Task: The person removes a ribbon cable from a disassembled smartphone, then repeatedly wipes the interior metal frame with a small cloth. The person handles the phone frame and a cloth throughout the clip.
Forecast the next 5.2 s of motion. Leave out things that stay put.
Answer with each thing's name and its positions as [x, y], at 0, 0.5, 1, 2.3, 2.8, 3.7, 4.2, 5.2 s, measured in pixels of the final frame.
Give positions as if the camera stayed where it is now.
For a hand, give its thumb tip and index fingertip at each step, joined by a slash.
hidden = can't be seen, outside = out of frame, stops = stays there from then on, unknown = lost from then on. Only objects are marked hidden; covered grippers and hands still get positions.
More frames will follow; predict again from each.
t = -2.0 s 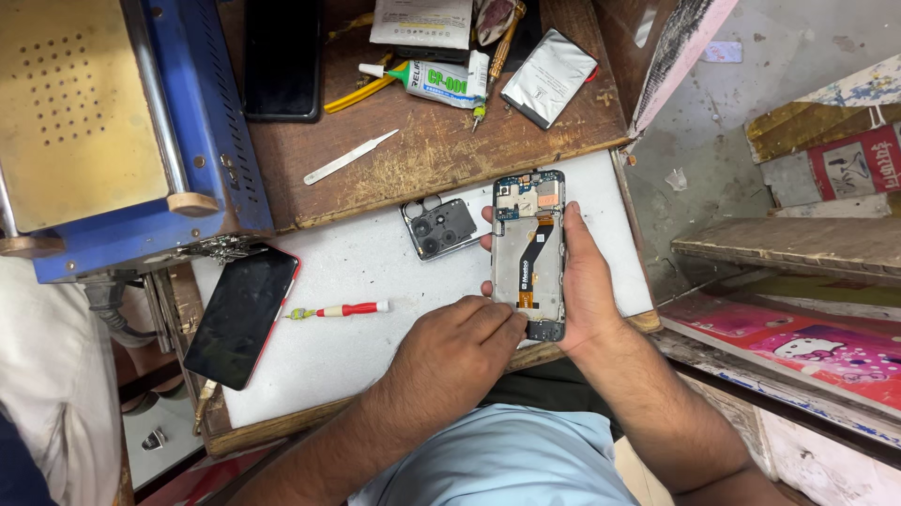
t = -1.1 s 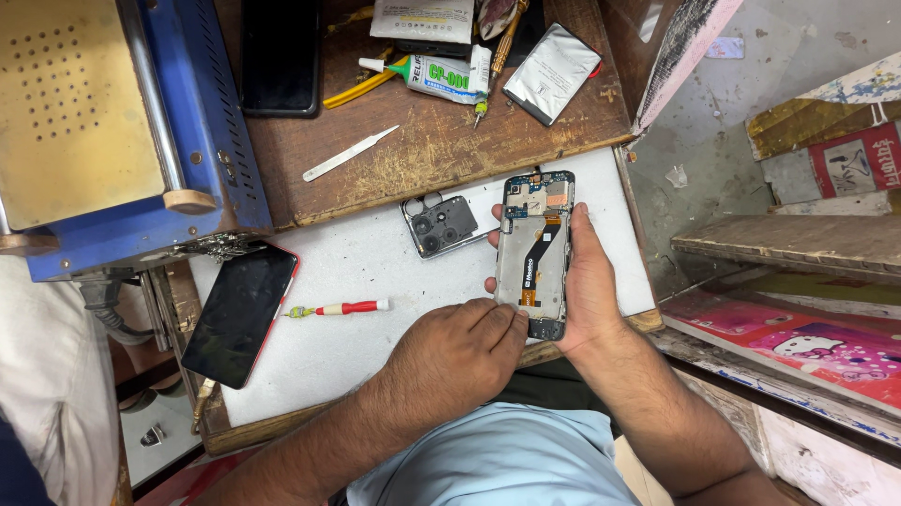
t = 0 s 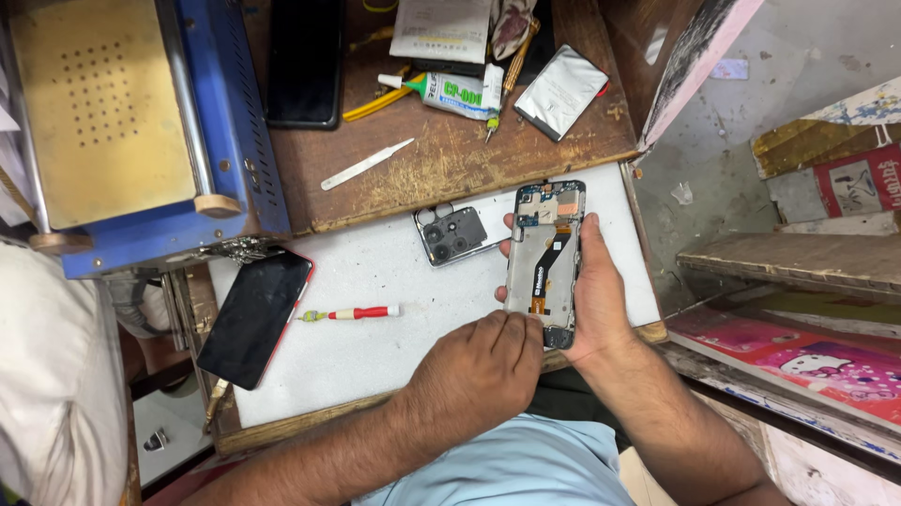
smartphone metal mid-frame: [545, 264] [539, 270] [562, 263] [545, 266] [544, 265] [559, 253] [537, 272] [538, 290]
small black speaker cover strip: [553, 337] [550, 341] hidden [444, 230] stops
left hand: [519, 349]/[523, 324] [524, 349]/[527, 322] [452, 248]/[458, 220] [554, 364]/[550, 339] [547, 354]/[555, 332] [551, 372]/[517, 286] [500, 365]/[509, 302] [422, 318]/[410, 287]
right hand: [597, 217]/[527, 208] [587, 221]/[520, 214] [621, 216]/[544, 198] [597, 222]/[528, 215] [592, 218]/[521, 214] [628, 218]/[571, 181] [529, 302]/[596, 220] [521, 297]/[565, 267]

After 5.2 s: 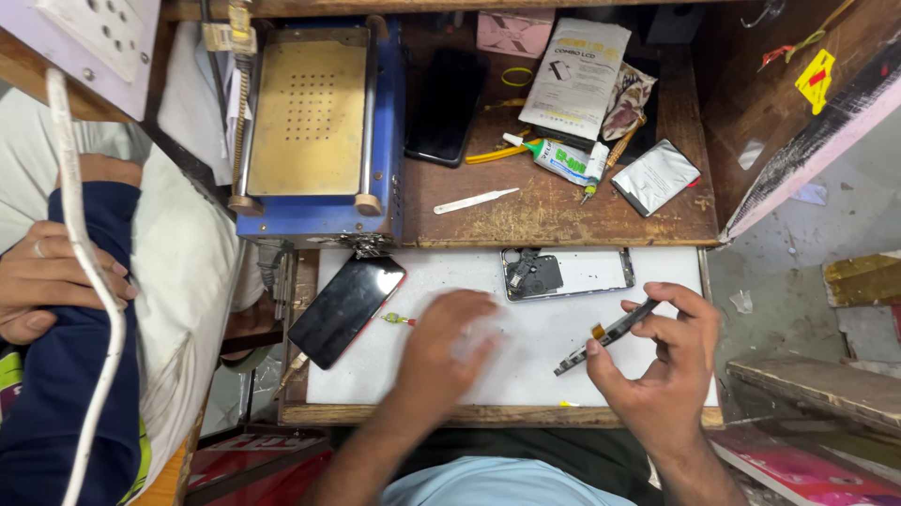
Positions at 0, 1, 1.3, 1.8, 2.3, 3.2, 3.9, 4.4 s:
smartphone metal mid-frame: [608, 335] [579, 317] [582, 313] [585, 310] [579, 309] [571, 308] [567, 310] [579, 312]
small thin metal blade: hidden hidden [565, 327] [552, 325] [546, 330] hidden [548, 319] [546, 331]
left hand: [494, 339]/[492, 310] [538, 345]/[542, 327] [556, 334]/[563, 320] [538, 326]/[549, 317] [533, 340]/[533, 324] [556, 320]/[556, 309] [540, 318]/[543, 309] [536, 333]/[538, 327]
right hand: [590, 338]/[637, 318] [558, 333]/[597, 311] [561, 341]/[604, 302] [555, 349]/[611, 305] [557, 339]/[606, 275] [544, 333]/[602, 292] [546, 334]/[596, 299] [552, 343]/[568, 313]

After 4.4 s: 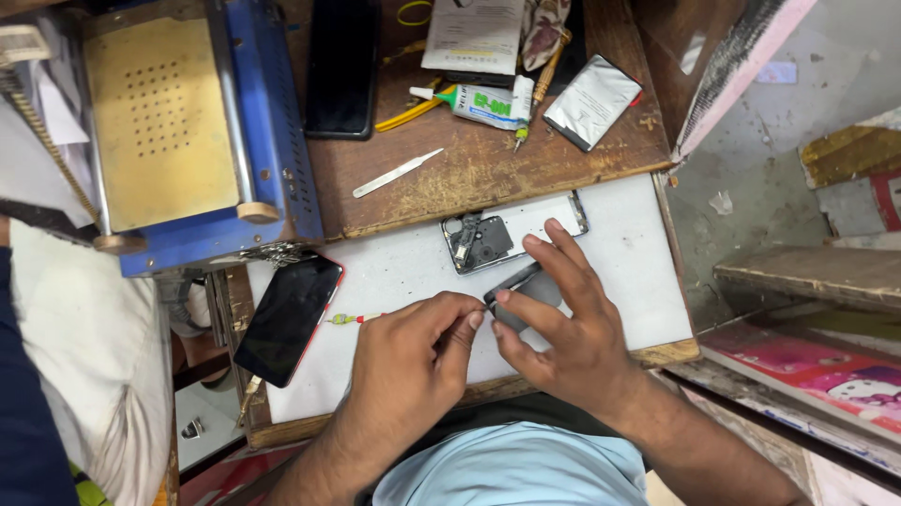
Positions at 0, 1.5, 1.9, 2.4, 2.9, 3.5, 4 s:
smartphone metal mid-frame: [515, 284] [536, 348] [538, 340] [620, 317] [618, 330] [616, 337] [624, 311]
display panel with orange ribbon cable: [529, 299] [560, 346] [559, 330] [620, 299] [596, 275] [570, 296] [511, 296]
left hand: [473, 316]/[474, 308] [510, 368]/[524, 336] [492, 322]/[514, 295] [552, 350]/[566, 320] [528, 333]/[535, 313] [262, 282]/[228, 276] [494, 314]/[468, 256]
right hand: [494, 321]/[501, 290] [542, 346]/[579, 338] [566, 340]/[551, 334] [642, 314]/[639, 303] [644, 320]/[612, 271] [658, 323]/[594, 275] [678, 268]/[651, 265]

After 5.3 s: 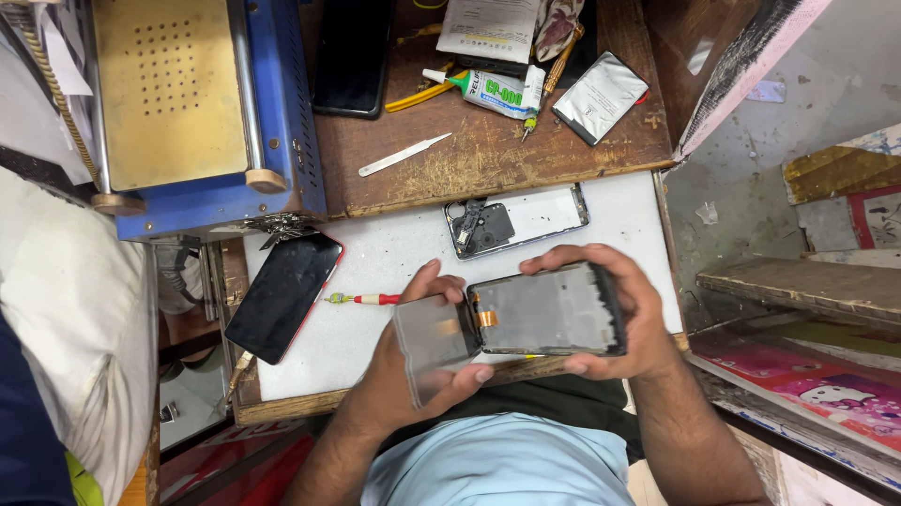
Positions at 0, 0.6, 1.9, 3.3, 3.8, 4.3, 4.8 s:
smartphone metal mid-frame: [546, 312] [407, 296] [489, 266] [554, 321] [576, 314] [576, 305] [552, 340]
display panel with orange ribbon cable: [434, 346] [335, 297] [391, 312] hidden hidden hidden hidden
left hand: [495, 369]/[443, 260] [400, 344]/[429, 257] [439, 366]/[420, 248] unknown
right hand: [568, 364]/[585, 248] [540, 283]/[513, 224] [509, 335]/[487, 310] [584, 314]/[527, 266] [617, 298]/[537, 264] [621, 282]/[540, 263] [600, 307]/[514, 299]

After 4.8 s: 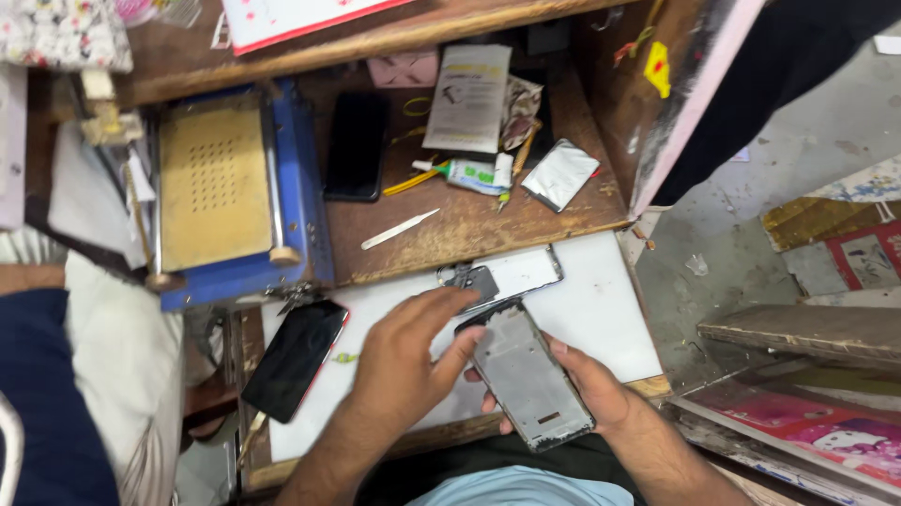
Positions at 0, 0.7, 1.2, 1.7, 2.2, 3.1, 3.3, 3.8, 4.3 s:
smartphone metal mid-frame: [525, 374] [520, 372] [509, 365] [504, 352] [486, 363] [248, 209] [221, 188] [224, 176] [225, 176]
left hand: [482, 331]/[474, 291] [405, 308]/[405, 316] [446, 322]/[445, 307] [459, 355]/[464, 322] [448, 368]/[464, 334] [279, 262]/[245, 225] [258, 210]/[215, 186] [270, 206]/[230, 190] [271, 209]/[231, 193]
right hand: [560, 340]/[492, 341] [544, 329]/[480, 337] [540, 333]/[481, 322] [526, 349]/[523, 316] [522, 324]/[507, 315] [583, 293]/[583, 262] [592, 301]/[587, 279] [528, 339]/[523, 298] [438, 370]/[432, 346]

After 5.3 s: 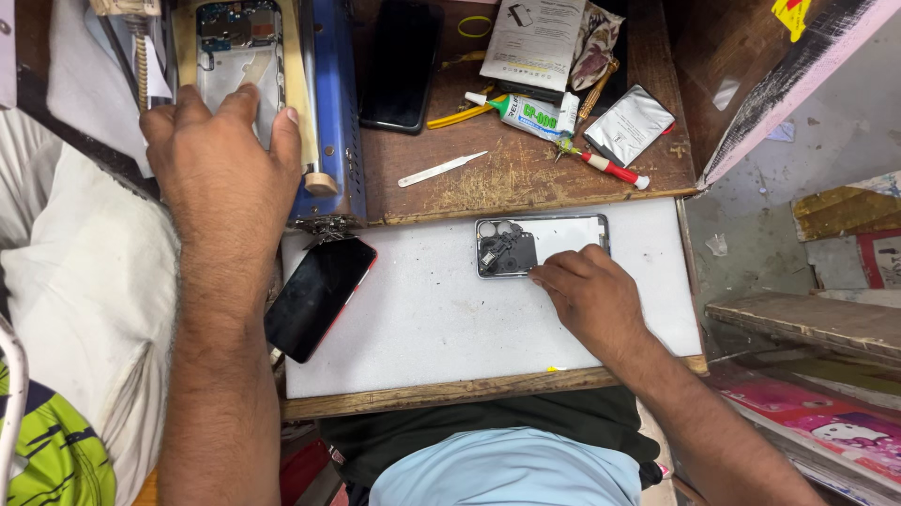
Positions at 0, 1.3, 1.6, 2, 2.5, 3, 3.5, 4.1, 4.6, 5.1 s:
smartphone metal mid-frame: [241, 76] [230, 86] [275, 125] [520, 347] [523, 329] [521, 332] [514, 336] stops
small thin metal blade: hidden hidden hidden hidden hidden [383, 287] [525, 322] [549, 310] [568, 301] hidden
left hand: [292, 124]/[249, 96] [285, 125]/[242, 101] [299, 201]/[277, 158] [467, 338]/[477, 319] [322, 251]/[308, 247] [379, 291]/[368, 271] [517, 332]/[524, 309] [575, 311]/[573, 295] [579, 324]/[577, 311] [579, 315]/[577, 302]
right hand: [541, 285]/[536, 274] [522, 417]/[523, 377] [538, 392]/[535, 355] [562, 336]/[549, 307] [560, 327]/[557, 280] [569, 338]/[561, 287] [559, 344]/[551, 302] [565, 344]/[552, 299] stops

